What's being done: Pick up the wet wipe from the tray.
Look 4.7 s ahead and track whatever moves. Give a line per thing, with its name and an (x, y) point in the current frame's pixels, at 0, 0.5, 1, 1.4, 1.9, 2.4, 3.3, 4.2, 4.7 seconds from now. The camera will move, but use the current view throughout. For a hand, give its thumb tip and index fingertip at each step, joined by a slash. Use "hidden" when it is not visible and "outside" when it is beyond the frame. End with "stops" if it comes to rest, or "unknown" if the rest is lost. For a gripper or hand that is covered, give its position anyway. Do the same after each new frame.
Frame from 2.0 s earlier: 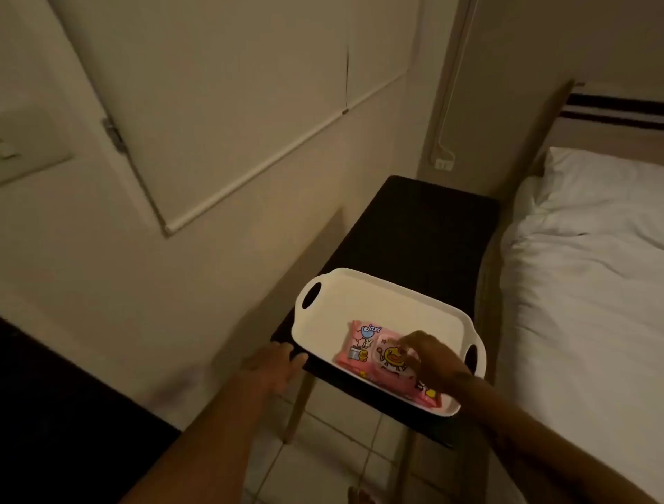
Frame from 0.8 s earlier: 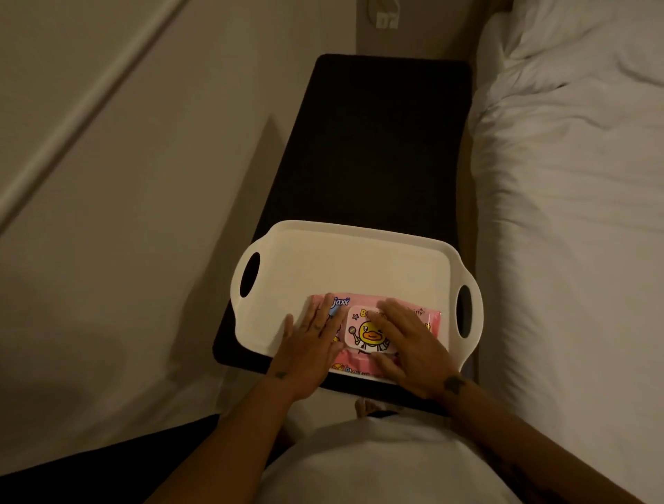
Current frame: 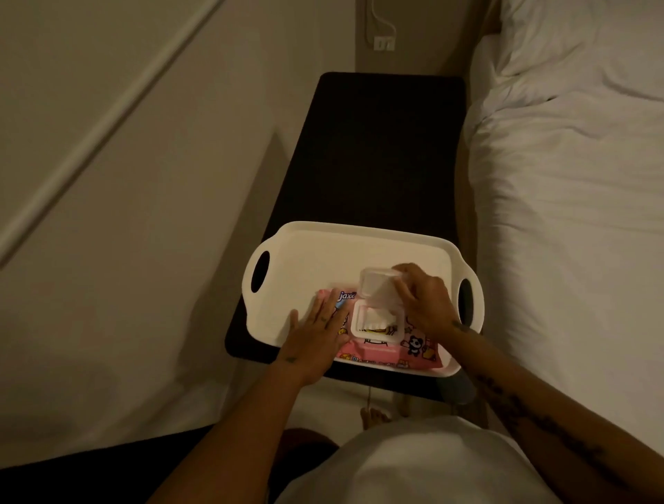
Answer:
white wet wipe: hidden (378, 318) (378, 318) (380, 315) (413, 308) (397, 298) (320, 312) (325, 318) (333, 321)
left hand: (346, 331)/(348, 296) (359, 320)/(368, 296) (383, 334)/(372, 297) (381, 340)/(366, 291) (376, 338)/(372, 302) (390, 300)/(389, 286) (316, 325)/(305, 297) (313, 328)/(311, 312) (316, 318)/(319, 314)
right hand: (395, 279)/(391, 268) (397, 329)/(395, 312) (400, 326)/(395, 314) (389, 327)/(386, 320) (440, 306)/(435, 296) (419, 296)/(417, 293) (371, 315)/(366, 296) (374, 347)/(367, 336) (373, 342)/(368, 337)

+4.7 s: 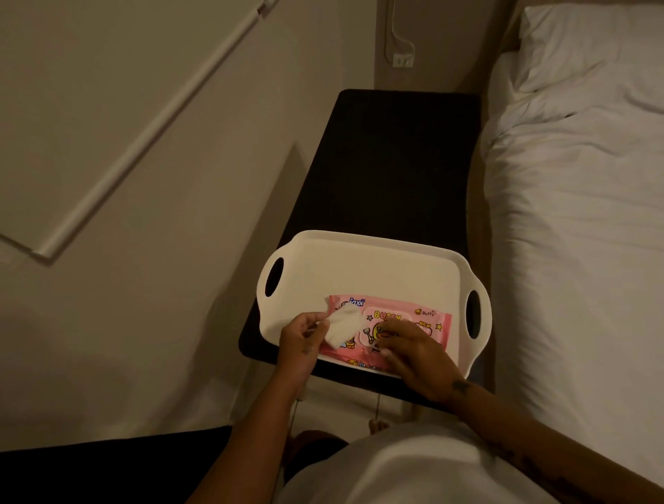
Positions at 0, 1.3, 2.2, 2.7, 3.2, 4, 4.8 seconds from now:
white wet wipe: (342, 324) (360, 329) (360, 324) (373, 314) (372, 312) (371, 301) (368, 318)
left hand: (326, 320)/(330, 316) (347, 307)/(348, 304) (354, 328)/(350, 297) (359, 318)/(359, 321) (356, 300)/(363, 302) (310, 293)/(316, 302) (302, 315)/(304, 314)
right hand: (380, 345)/(375, 341) (373, 335)/(376, 331) (370, 302)/(371, 307) (387, 291)/(384, 297) (383, 298)/(389, 298) (428, 285)/(427, 291) (447, 290)/(441, 286)

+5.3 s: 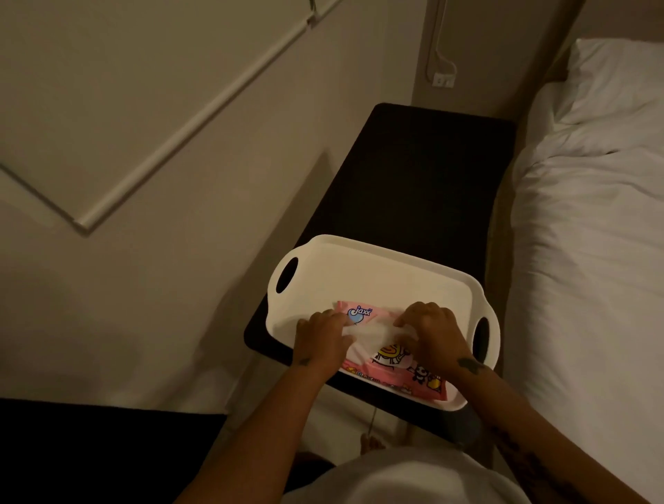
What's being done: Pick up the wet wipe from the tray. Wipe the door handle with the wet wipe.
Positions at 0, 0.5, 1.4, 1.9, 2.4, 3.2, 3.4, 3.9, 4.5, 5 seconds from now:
white wet wipe: (373, 335) (294, 319) hidden hidden hidden hidden hidden hidden hidden hidden
left hand: (354, 328)/(349, 314) (264, 312)/(271, 312) unknown
right hand: (395, 331)/(394, 316) (319, 295)/(316, 296) unknown

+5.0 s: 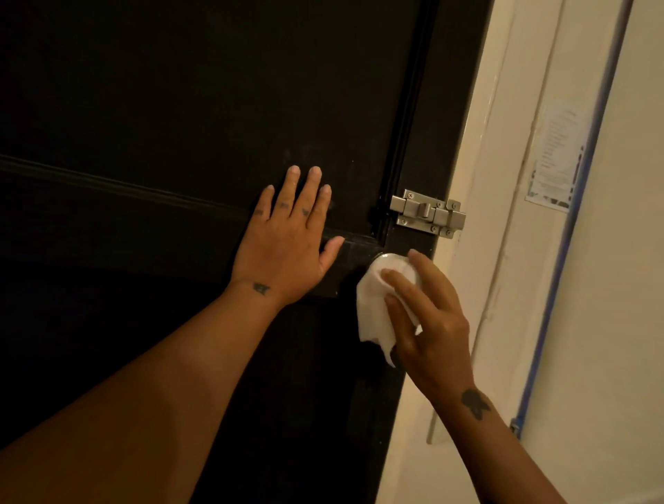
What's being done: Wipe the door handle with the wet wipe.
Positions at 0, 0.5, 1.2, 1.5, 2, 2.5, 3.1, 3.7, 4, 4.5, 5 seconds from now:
white wet wipe: (383, 298) (403, 303) (450, 295) (442, 273) (426, 310) (411, 323) (405, 286) (417, 269) (421, 269) (413, 278) (451, 255)
right hand: (385, 297)/(388, 265) (411, 303)/(414, 273) (460, 272)/(457, 256) (450, 264)/(449, 250) (438, 298)/(432, 280) (406, 325)/(415, 297) (393, 304)/(394, 278) (384, 292)/(381, 265) (385, 307)/(381, 271) (410, 318)/(375, 302) (429, 257)/(425, 229)

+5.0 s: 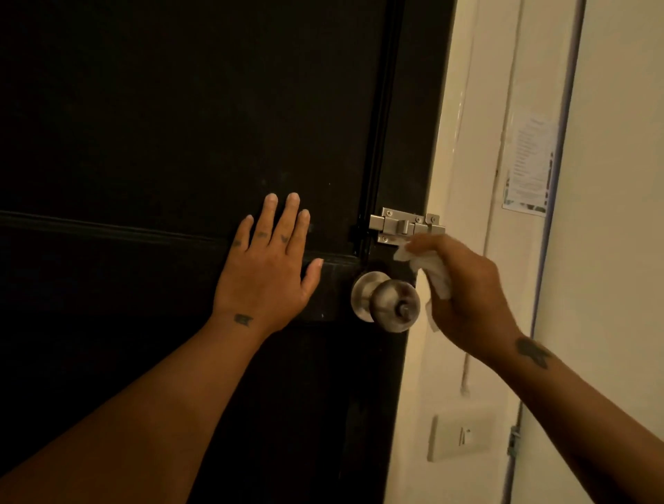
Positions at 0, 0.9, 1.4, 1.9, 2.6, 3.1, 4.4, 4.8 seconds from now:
white wet wipe: (430, 271) (420, 350) (414, 348) (407, 326) (413, 328) (407, 315) (412, 330) (418, 292)
right hand: (408, 274)/(403, 246) (426, 319)/(417, 298) (414, 331)/(415, 305) (399, 332)/(400, 317) (396, 310)/(400, 306) (393, 296)/(397, 296) (380, 361)/(369, 334) (406, 288)/(401, 267)

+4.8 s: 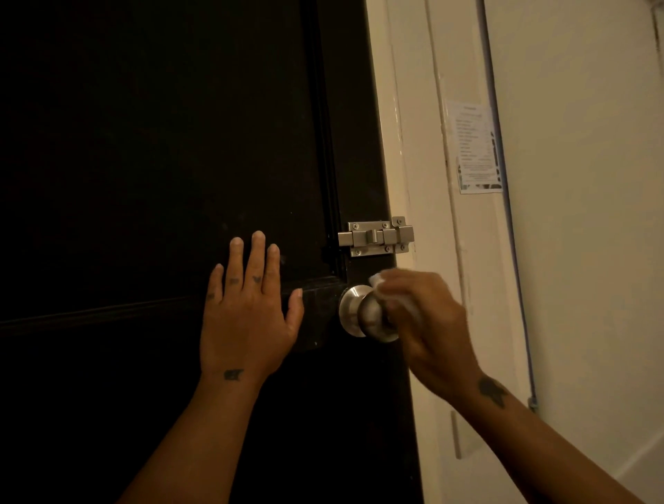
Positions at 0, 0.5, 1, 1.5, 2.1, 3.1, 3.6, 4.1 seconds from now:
white wet wipe: (398, 298) (427, 318) (412, 315) (406, 334) (400, 336) (391, 305) (367, 304) (405, 315)
right hand: (386, 297)/(377, 277) (420, 312)/(424, 277) (417, 321)/(410, 311) (400, 326)/(398, 322) (389, 346)/(388, 336) (395, 300)/(387, 280) (376, 294)/(358, 294) (405, 296)/(383, 293)

